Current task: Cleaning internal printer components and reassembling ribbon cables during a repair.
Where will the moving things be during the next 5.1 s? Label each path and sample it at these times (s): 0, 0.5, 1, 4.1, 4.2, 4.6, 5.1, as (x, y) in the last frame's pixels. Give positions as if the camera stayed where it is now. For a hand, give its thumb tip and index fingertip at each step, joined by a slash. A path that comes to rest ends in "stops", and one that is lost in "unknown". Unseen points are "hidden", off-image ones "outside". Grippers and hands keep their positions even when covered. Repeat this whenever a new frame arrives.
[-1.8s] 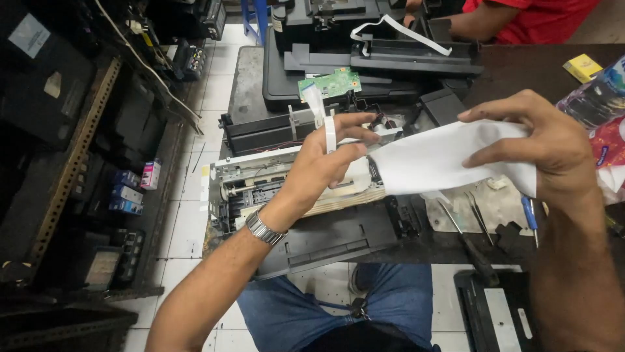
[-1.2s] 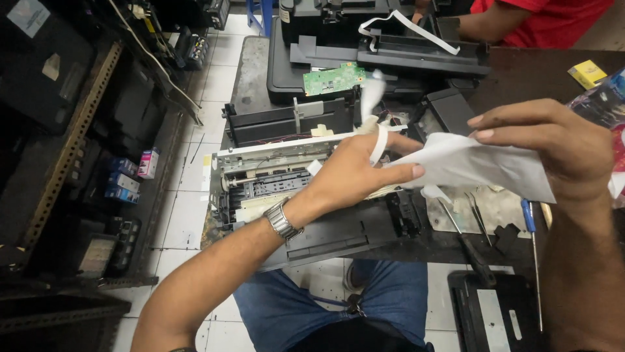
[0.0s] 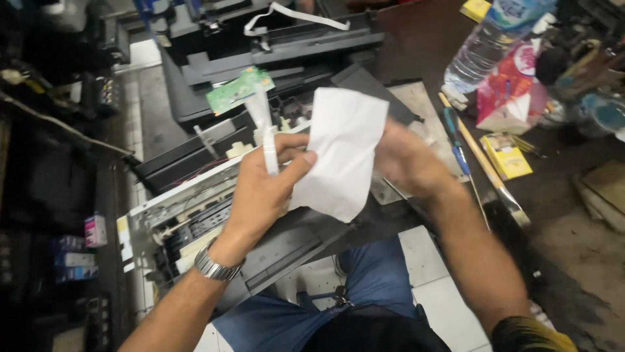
white paper tissue: (344, 152) (321, 147) (333, 147) (302, 138) (306, 139) (305, 149) (304, 148)
white ribbon cable bundle with blue tip: (268, 140) (256, 142) (256, 139) (246, 137) (249, 138) (246, 146) (246, 146)
clear spray bottle with blue nozzle: hidden hidden hidden hidden (498, 246) (360, 219) (354, 220)
left hand: (310, 157)/(310, 140) (296, 153)/(297, 137) (309, 158)/(298, 130) (271, 139)/(277, 134) (273, 139)/(280, 133) (276, 143)/(280, 161) (277, 142)/(287, 154)
right hand: (402, 146)/(345, 111) (338, 169)/(329, 145) (340, 146)/(339, 110) unknown

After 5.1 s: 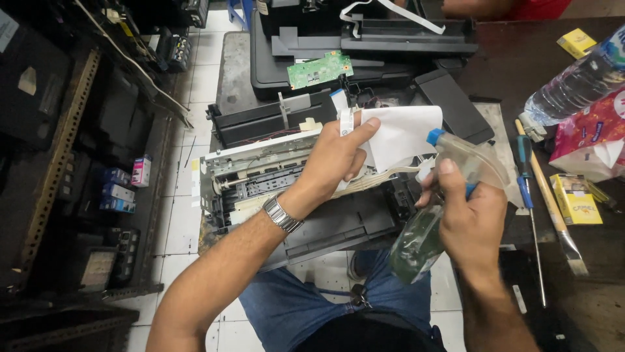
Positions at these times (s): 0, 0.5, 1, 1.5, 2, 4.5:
white ribbon cable bundle with blue tip: (346, 118) (345, 119) (343, 119) (344, 118) (347, 117) (333, 107)
clear spray bottle with blue nozzle: (436, 213) (423, 216) (420, 225) (437, 233) (439, 230) hidden
left hand: (378, 121)/(381, 136) (369, 125)/(375, 123) (368, 126)/(375, 126) (369, 123)/(368, 129) (379, 121)/(370, 143) (370, 119)/(382, 123)
right hand: (446, 160)/(434, 168) (436, 155)/(413, 182) (430, 164)/(412, 176) (455, 173)/(440, 179) (445, 176)/(437, 159) (537, 241)/(535, 208)

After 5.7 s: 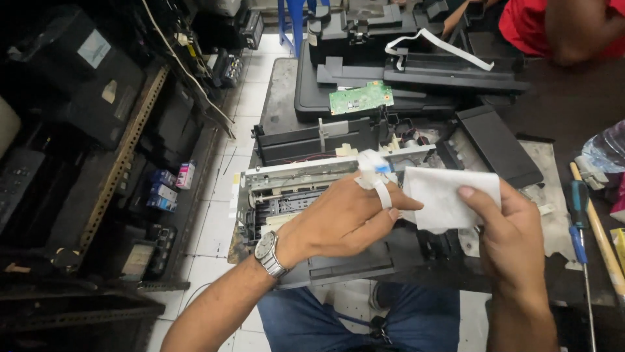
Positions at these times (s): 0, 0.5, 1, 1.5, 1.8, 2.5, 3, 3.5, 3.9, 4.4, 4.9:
white paper tissue: (449, 198) (414, 192) (401, 180) (406, 182) (409, 176) (434, 186) (420, 204) (415, 205) (425, 198) (415, 196) (408, 194)
white ribbon cable bundle with blue tip: (378, 182) (380, 172) (382, 173) (382, 164) (389, 153) (397, 163) (407, 165) (411, 159) (410, 150) (413, 145) (390, 121)
left hand: (396, 211)/(419, 207) (404, 201)/(374, 228) (408, 228)/(377, 205) (390, 176)/(376, 163) (390, 171)/(366, 147) (390, 162)/(395, 145) (394, 162)/(392, 151) (400, 155)/(393, 146) (402, 148)/(396, 138) (405, 139)/(400, 130) (380, 107)/(375, 100)
right hand: (464, 189)/(457, 184) (415, 181)/(402, 182) (398, 192)/(397, 178) (405, 188)/(411, 169) (409, 184)/(415, 163) (443, 179)/(434, 170) (425, 192)/(415, 193) (422, 186)/(420, 181) (439, 177)/(432, 166) (416, 167)/(435, 159) (413, 183)/(424, 179)

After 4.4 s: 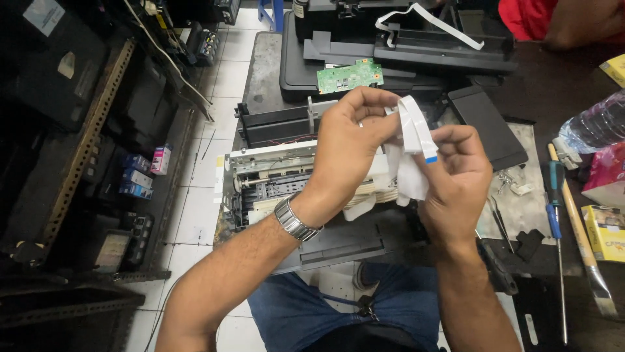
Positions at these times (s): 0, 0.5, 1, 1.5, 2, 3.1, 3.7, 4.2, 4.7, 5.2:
white paper tissue: (412, 176) (403, 174) (419, 155) (409, 155) (405, 180) (410, 134) (419, 162) (422, 183) (410, 165) (426, 151)
white ribbon cable bundle with blue tip: (411, 122) (388, 96) (401, 98) (387, 70) (334, 70) (382, 80) (381, 78) (315, 70) (312, 86) (313, 104)
left hand: (404, 116)/(399, 105) (381, 79)/(375, 72) (397, 84)/(388, 76) (376, 58)/(369, 47) (317, 47)/(308, 42) (387, 77)/(382, 64) (376, 62)/(370, 50) (309, 50)/(294, 43) (303, 71)/(298, 75) (315, 89)/(322, 87)
right hand: (413, 145)/(433, 137) (409, 163)/(420, 158) (424, 133)/(435, 125) (403, 136)/(418, 132) (399, 171)/(410, 162) (407, 114)/(421, 103) (409, 143)/(424, 132) (415, 171)/(425, 160) (419, 156)/(423, 151) (437, 141)/(447, 133)

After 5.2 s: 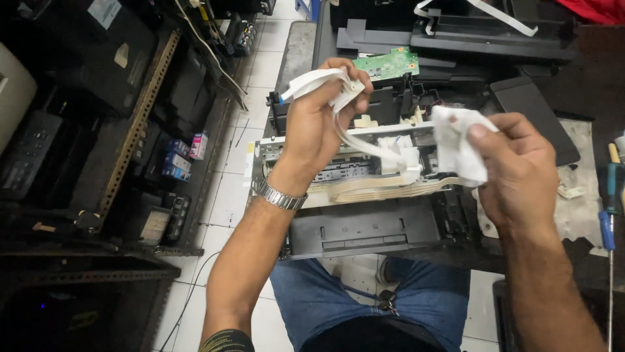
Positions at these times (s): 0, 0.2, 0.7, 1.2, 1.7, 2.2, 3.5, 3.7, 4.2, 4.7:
white paper tissue: (459, 144) (416, 148) (375, 159) (401, 170) (413, 167) (416, 182) (394, 144) (386, 138) (380, 119) (372, 126)
white ribbon cable bundle with blue tip: (342, 92) (347, 93) (361, 98) (371, 130) (370, 141) (361, 139) (350, 112) (348, 113) (344, 107) (335, 101)
left hand: (344, 77)/(352, 75) (350, 77)/(356, 74) (366, 89)/(364, 82) (364, 106)/(385, 93) (363, 129)/(378, 113) (370, 139)/(385, 131) (346, 104)/(346, 103) (358, 108)/(345, 101) (363, 116)/(344, 102) (358, 108)/(339, 95)
right hand: (471, 133)/(484, 125) (413, 145)/(422, 134) (367, 138)/(383, 130) (392, 148)/(402, 135) (407, 144)/(416, 134) (394, 165)/(406, 148) (374, 132)/(384, 118) (376, 129)/(380, 117) (384, 117)/(378, 112) (381, 114)/(382, 99)

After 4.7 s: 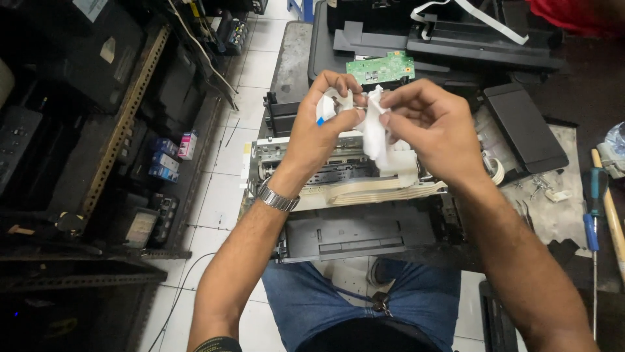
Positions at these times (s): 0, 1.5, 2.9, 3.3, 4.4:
white paper tissue: (376, 129) (407, 112) (454, 116) (429, 103) (416, 116)
white ribbon cable bundle with blue tip: (340, 103) (332, 51) (347, 71) (370, 75) (394, 83)
left hand: (363, 111)/(344, 97) (355, 61)/(325, 39) (366, 80)/(341, 60) (394, 82)/(372, 67) (403, 95)/(397, 77)
right hand: (385, 117)/(387, 102) (403, 97)/(408, 94) (481, 87)/(452, 81) (446, 87)/(447, 66) (423, 91)/(409, 81)

